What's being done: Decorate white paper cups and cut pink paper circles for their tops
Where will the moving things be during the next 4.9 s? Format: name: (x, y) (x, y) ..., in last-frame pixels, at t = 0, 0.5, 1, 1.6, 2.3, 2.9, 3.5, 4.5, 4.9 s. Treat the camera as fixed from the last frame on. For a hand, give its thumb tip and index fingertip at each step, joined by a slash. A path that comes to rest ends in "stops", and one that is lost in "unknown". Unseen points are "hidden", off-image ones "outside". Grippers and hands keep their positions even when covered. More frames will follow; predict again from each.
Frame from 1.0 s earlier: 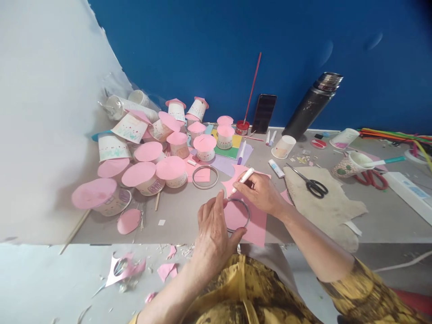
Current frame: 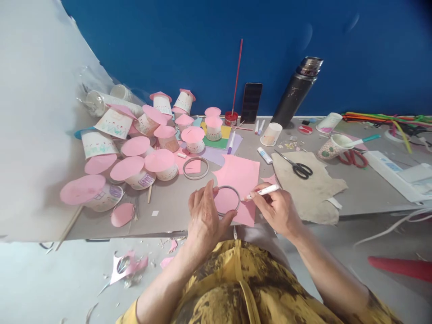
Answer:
white marker pen: (264, 192) (273, 200) (275, 209) (250, 218) (256, 212) (281, 191) (225, 176) (199, 196) (201, 177)
left hand: (229, 208)/(215, 180) (230, 210)/(220, 184) (211, 203)/(215, 189) (218, 208)/(229, 185) (218, 209)/(227, 184) (223, 210)/(230, 191) (266, 224)/(250, 197) (261, 216)/(248, 198) (264, 217)/(246, 193)
right hand: (251, 194)/(252, 197) (264, 200)/(263, 204) (265, 208)/(265, 214) (239, 218)/(236, 221) (245, 212)/(245, 213) (271, 191)/(270, 192) (216, 181)/(222, 183) (197, 201)/(206, 202) (198, 180)/(205, 185)

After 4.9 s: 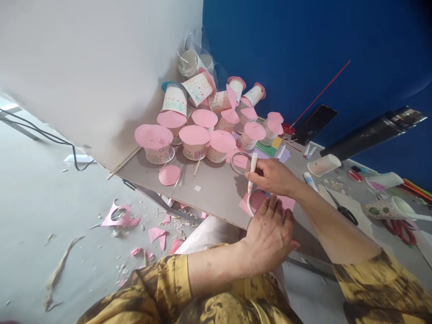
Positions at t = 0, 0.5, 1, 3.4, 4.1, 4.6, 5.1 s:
white marker pen: (252, 173) (308, 170) (326, 208) (358, 215) stops
large metal ring: (259, 204) (258, 204) (258, 201) hidden (223, 182) stops
pink paper sheet: (270, 196) (270, 196) (270, 196) (264, 177) (291, 159) (286, 163) (287, 162)
black-handled scissors: (342, 210) (342, 210) (342, 210) hidden (357, 196) (401, 187) (382, 209)
left hand: (300, 243)/(288, 209) (298, 240)/(292, 213) (257, 211)/(263, 185) (267, 185)/(248, 170) (295, 177)/(289, 171) (298, 168)/(280, 178) unknown
right hand: (248, 174)/(254, 182) (296, 169)/(295, 174) (312, 207)/(308, 197) unknown

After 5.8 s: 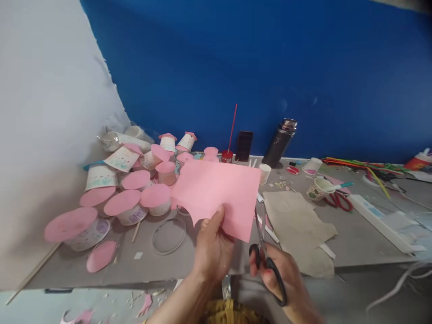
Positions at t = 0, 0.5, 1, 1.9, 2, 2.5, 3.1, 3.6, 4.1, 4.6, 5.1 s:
pink paper sheet: (219, 195) (230, 201) (226, 202) (224, 206) (224, 206) (222, 207) (223, 213) (225, 212) (220, 209) stops
black-handled scissors: (263, 252) (259, 243) (256, 241) (252, 244) (252, 244) (252, 246) (252, 250) (251, 252) (249, 254) stops
left hand: (223, 204)/(223, 205) (228, 204)/(227, 216) (225, 204)/(222, 215) (221, 210)/(207, 225) (221, 209)/(209, 224) (214, 210)/(210, 223) (221, 215)/(201, 233) (214, 209)/(201, 222) (217, 209)/(214, 206) (215, 208)/(213, 213) (214, 214)/(214, 215)
right hand: (266, 274)/(250, 268) (256, 259)/(247, 262) (250, 258)/(247, 265) (245, 264)/(246, 270) (245, 262)/(246, 269) (247, 266)/(248, 274) (247, 270)/(247, 278) (243, 273)/(247, 282) (241, 276)/(243, 284) stops

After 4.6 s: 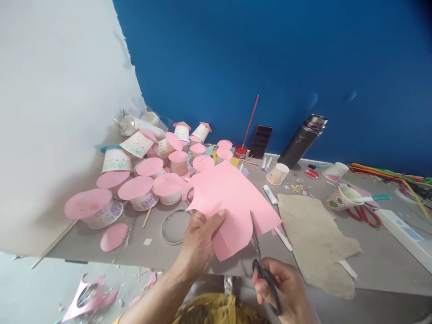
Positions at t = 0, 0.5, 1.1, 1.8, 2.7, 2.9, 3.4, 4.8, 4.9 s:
pink paper sheet: (232, 207) (233, 208) (232, 208) (232, 210) (232, 212) (231, 213) (231, 218) (231, 225) (231, 226)
black-handled scissors: (259, 258) (259, 260) (259, 262) (259, 263) (258, 266) (259, 266) (258, 271) (257, 278) (257, 279)
left hand: (231, 207)/(226, 210) (228, 213)/(227, 213) (230, 213)/(233, 212) (232, 217)/(235, 213) (231, 222)/(235, 223) (230, 223)/(235, 223) (229, 233)/(226, 242) (224, 243)/(220, 249) (224, 244)/(223, 248)
right hand: (253, 285)/(254, 290) (251, 285)/(251, 289) (250, 289)/(254, 293) (254, 291)/(254, 295) (253, 297)/(255, 300) (252, 296)/(255, 301) (251, 301)/(256, 305) (248, 319)/(259, 315) (247, 315)/(260, 316)

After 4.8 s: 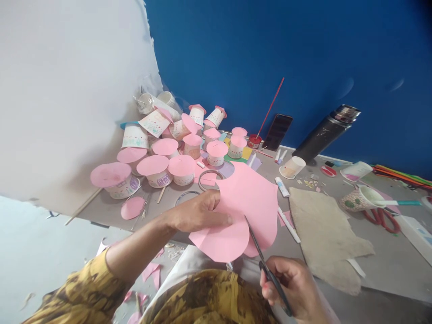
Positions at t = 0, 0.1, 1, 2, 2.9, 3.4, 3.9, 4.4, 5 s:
pink paper sheet: (244, 209) (244, 209) (244, 213) (257, 202) (275, 219) (283, 217) (283, 219) (285, 224) (282, 221)
black-handled scissors: (263, 261) (263, 262) (259, 259) (260, 245) (263, 251) (263, 251) (273, 259) (272, 259) (270, 258)
left hand: (237, 224)/(231, 230) (237, 225)/(234, 229) (232, 230)/(231, 231) (221, 230)/(232, 213) (236, 208)/(239, 214) (233, 206)/(234, 214) (241, 214)/(239, 231) (243, 215)/(246, 224) (241, 215)/(241, 225)
right hand: (252, 293)/(261, 292) (252, 290)/(262, 293) (251, 289)/(257, 291) (255, 264)/(253, 273) (257, 271)/(253, 277) (261, 270)/(251, 277) (276, 276)/(263, 288) (270, 280)/(263, 289) (269, 280)/(264, 290)

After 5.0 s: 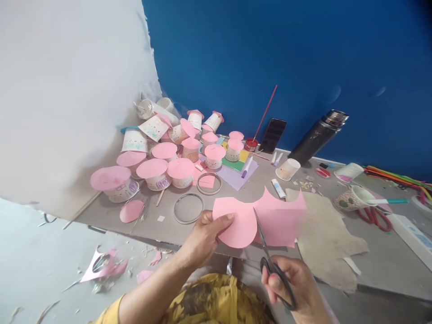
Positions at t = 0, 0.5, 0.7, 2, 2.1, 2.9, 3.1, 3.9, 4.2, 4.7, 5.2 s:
pink paper sheet: (278, 220) (280, 223) (281, 226) (276, 218) (272, 204) (246, 212) stops
black-handled scissors: (268, 257) (269, 259) (269, 259) (265, 225) (268, 205) (261, 184) (256, 193) (252, 188) (253, 186) (252, 188) (253, 191)
pink paper circle cutout: hidden hidden hidden hidden (227, 207) (230, 169) stops
left hand: (238, 214)/(239, 225) (240, 219)/(234, 240) (240, 219)/(235, 240) unknown
right hand: (267, 278)/(263, 290) (268, 282)/(262, 290) (268, 282)/(265, 293) (263, 235)/(261, 248) (263, 214)/(258, 221) (258, 181)/(248, 194) (259, 195)/(248, 208) (254, 191)/(249, 206) (256, 190)/(248, 205) (251, 194)/(250, 206) (250, 196)/(251, 208)

